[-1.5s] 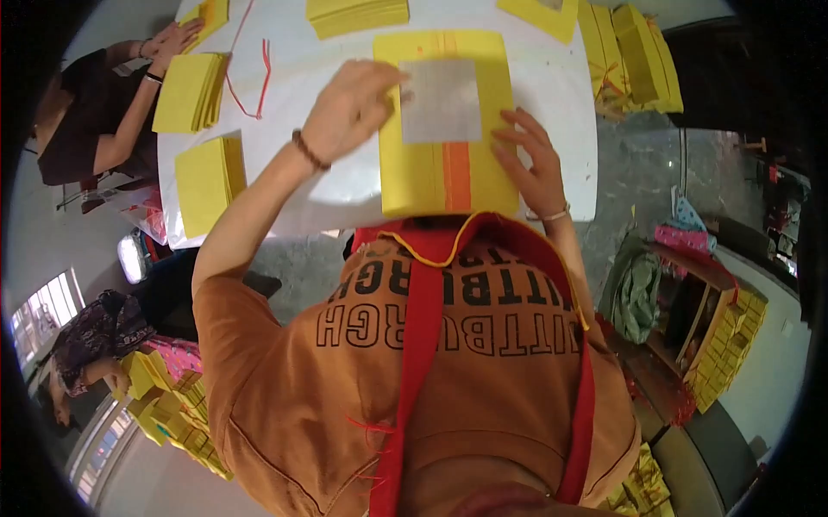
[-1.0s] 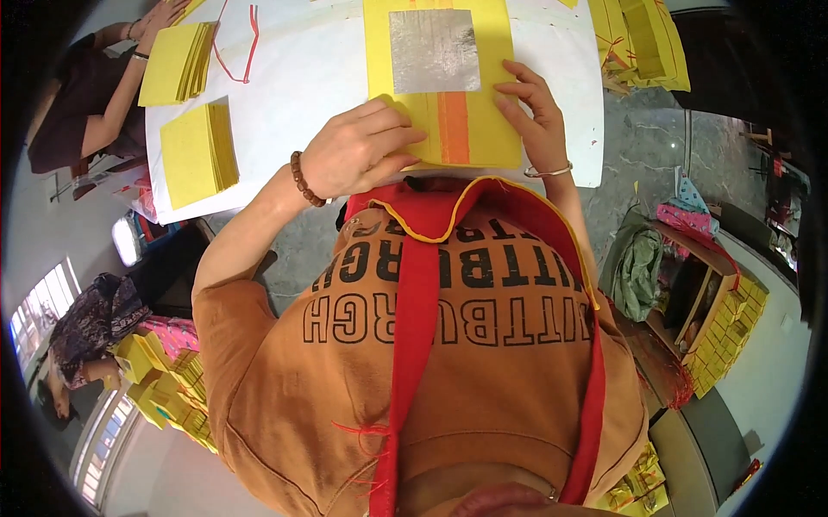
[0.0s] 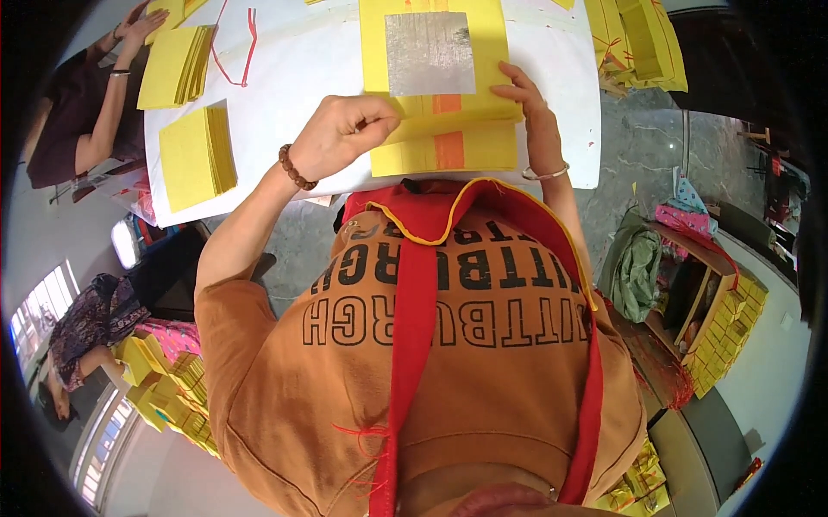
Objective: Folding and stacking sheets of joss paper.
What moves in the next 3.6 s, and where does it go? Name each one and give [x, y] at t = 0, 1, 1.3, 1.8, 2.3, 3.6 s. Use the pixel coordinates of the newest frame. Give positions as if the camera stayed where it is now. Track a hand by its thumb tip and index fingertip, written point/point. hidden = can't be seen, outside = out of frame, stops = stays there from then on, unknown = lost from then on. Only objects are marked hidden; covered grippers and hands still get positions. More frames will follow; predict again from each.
yellow joss paper sheets with silver foil: [433, 72] [432, 106] [435, 85] [431, 82] [434, 79] [440, 94]
left hand: [389, 121]/[390, 126] [392, 163]/[396, 138] [384, 110]/[383, 105] [387, 98]/[380, 87] [459, 111]/[483, 65] [442, 148]/[440, 85]
right hand: [512, 102]/[495, 87] [504, 161]/[496, 146] [497, 106]/[503, 78] [494, 95]/[499, 73] [497, 93]/[502, 73] [457, 119]/[482, 53]

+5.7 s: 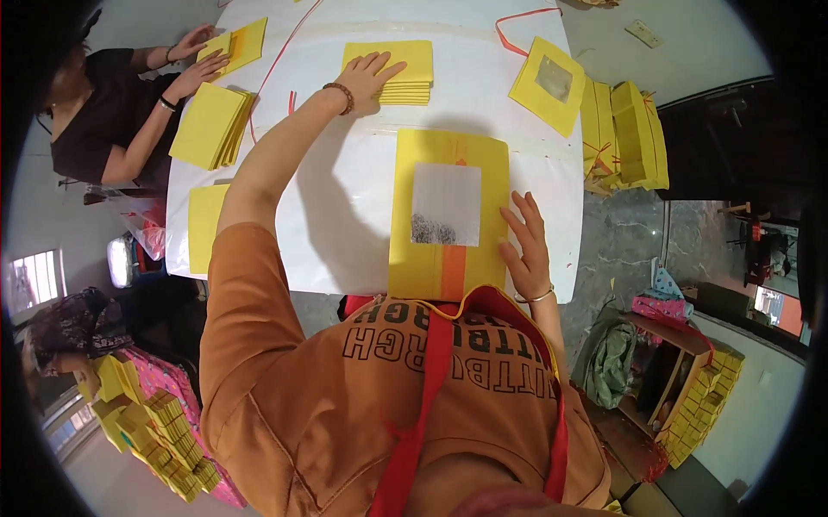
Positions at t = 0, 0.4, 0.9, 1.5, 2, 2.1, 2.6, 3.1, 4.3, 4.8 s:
left hand: [371, 92]/[404, 64] [370, 117]/[397, 88] [406, 294]/[422, 268] [406, 283]/[413, 275] [402, 277]/[406, 274] [402, 273]/[404, 272] [400, 256]/[401, 254] [409, 238]/[426, 209] [399, 227]/[396, 215] [402, 214]/[400, 206]
right hand: [500, 243]/[502, 209] [481, 248]/[485, 219] [484, 238]/[482, 218] [503, 227]/[482, 217] [511, 227]/[482, 216] [514, 227]/[482, 216] [482, 247]/[482, 220] [481, 245]/[483, 220] [487, 229]/[490, 216] [484, 229]/[492, 209]

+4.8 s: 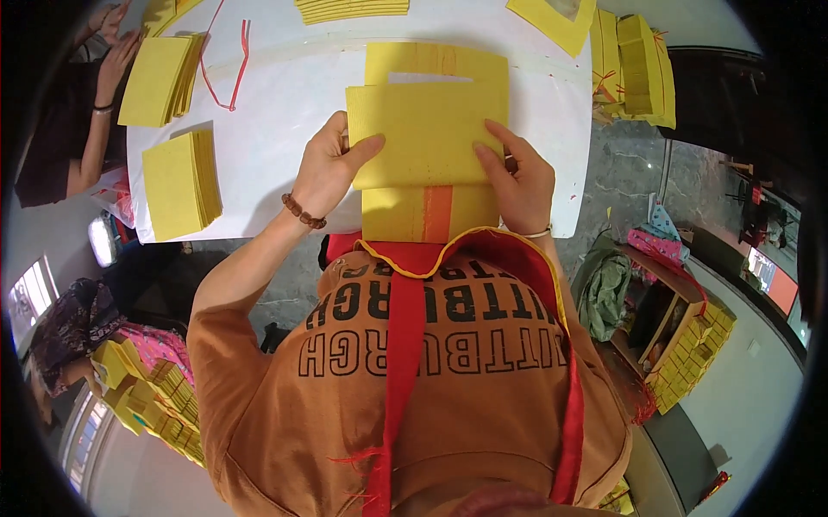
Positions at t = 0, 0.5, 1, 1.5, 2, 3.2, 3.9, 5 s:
yellow joss paper sheets with silver foil: [426, 134] [428, 135] [426, 135] [423, 138] [429, 137] outside outside hidden
left hand: [378, 138]/[377, 128] [369, 136]/[352, 116] [445, 168]/[457, 120] [423, 161]/[430, 116] [431, 189]/[429, 113] [350, 1]/outside [343, 7]/outside [387, 216]/[395, 205]
right hand: [479, 152]/[488, 129] [482, 154]/[492, 130] [480, 153]/[489, 131] [419, 165]/[438, 105] [433, 165]/[466, 100] [511, 151]/[509, 131] [494, 166]/[505, 134] [495, 160]/[474, 158]

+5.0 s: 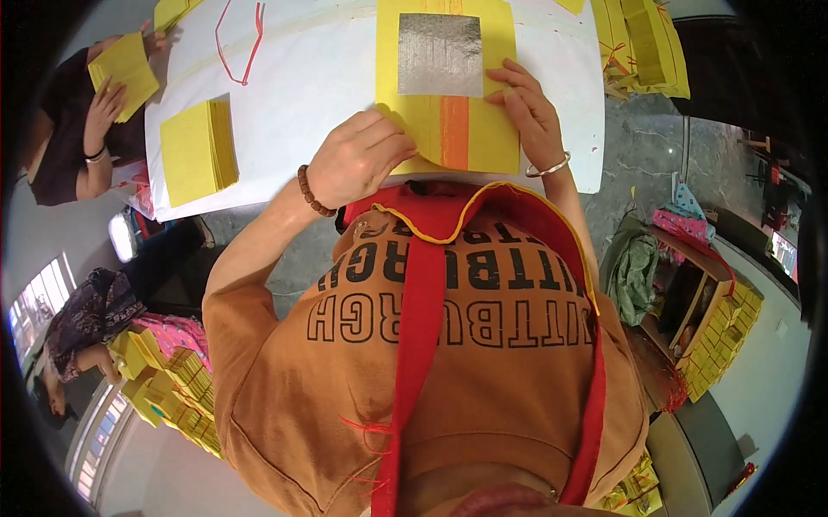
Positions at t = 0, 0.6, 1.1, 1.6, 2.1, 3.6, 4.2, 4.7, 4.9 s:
left hand: [401, 153]/[409, 140] [387, 120]/[390, 116] [382, 115]/[380, 118] [386, 116]/[395, 108] [406, 176]/[433, 130] [391, 149]/[399, 138] [388, 147]/[392, 139] [378, 131]/[382, 125] [381, 111]/[381, 105]
right hand: [507, 97]/[486, 99] [531, 89]/[486, 97] [532, 86]/[489, 83] [491, 112]/[490, 86] [492, 113]/[492, 89] [500, 106]/[495, 86] [506, 103]/[498, 86] [514, 117]/[503, 86] [493, 113]/[492, 80]

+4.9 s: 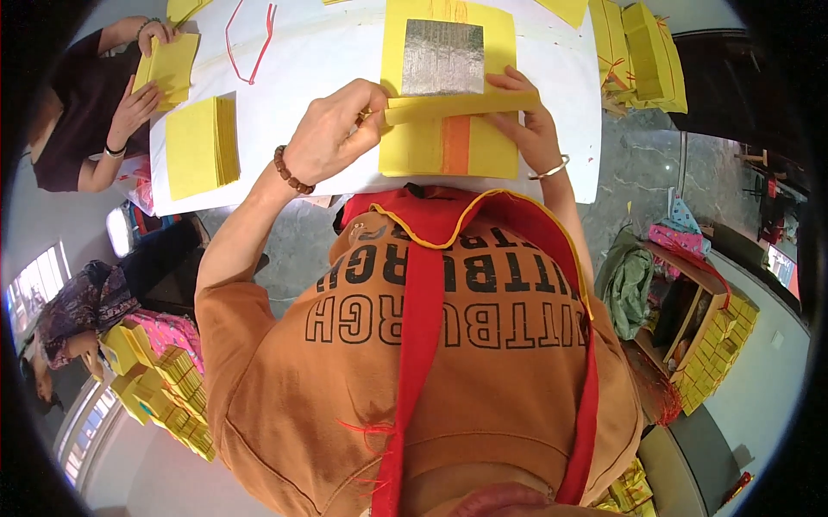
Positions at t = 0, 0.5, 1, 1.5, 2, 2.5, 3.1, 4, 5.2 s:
yellow joss paper sheets with silver foil: [448, 78] [447, 84] [446, 110] [447, 87] [446, 87] [447, 88] [450, 87] [445, 88] [449, 19]
left hand: [375, 119]/[375, 113] [391, 124]/[412, 96] [401, 158]/[410, 130] [394, 95]/[395, 95] [393, 92]/[394, 94] [396, 91]/[386, 84] [439, 85]/[440, 35] [413, 82]/[411, 28] [399, 52]/[426, 1]
right hand: [484, 125]/[484, 91] [492, 122]/[488, 102] [494, 157]/[488, 137] [493, 103]/[507, 74] [486, 108]/[496, 87] [486, 110]/[496, 88] [486, 108]/[495, 87] [413, 130]/[422, 82] [562, 35]/[542, 17]

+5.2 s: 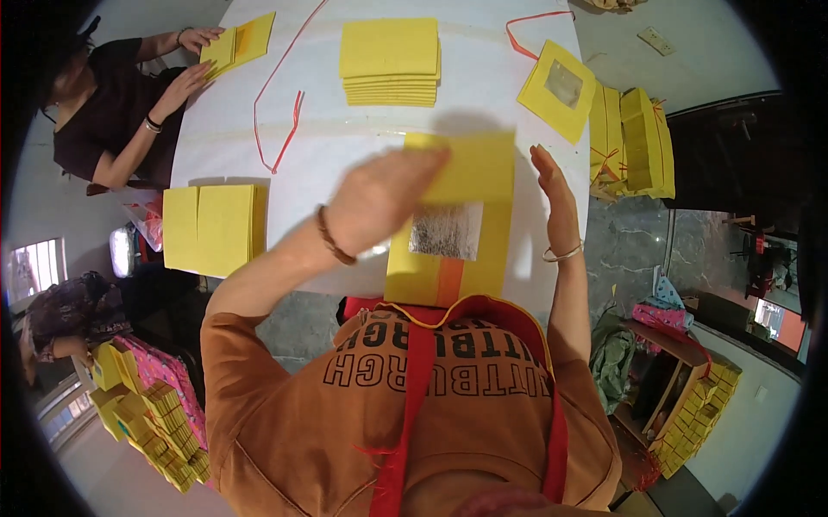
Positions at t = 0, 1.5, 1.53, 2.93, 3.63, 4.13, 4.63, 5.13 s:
stack of folded yellow joss paper: [389, 59] [403, 81] [405, 82] [414, 53] [431, 73] [433, 79] [419, 73] [423, 33]
left hand: [415, 192]/[443, 151] [384, 83]/[369, 71] [383, 85]/[364, 68] [374, 69]/[365, 49] [426, 130]/[400, 66] [428, 126]/[401, 80] [430, 97]/[419, 80] [440, 51]/[434, 52]
right hand: [553, 174]/[539, 148] [436, 92]/[461, 62] [437, 93]/[462, 62] [438, 90]/[435, 71] [434, 114]/[445, 66] [433, 118]/[437, 83] [450, 65]/[449, 54] [453, 51]/[473, 44]

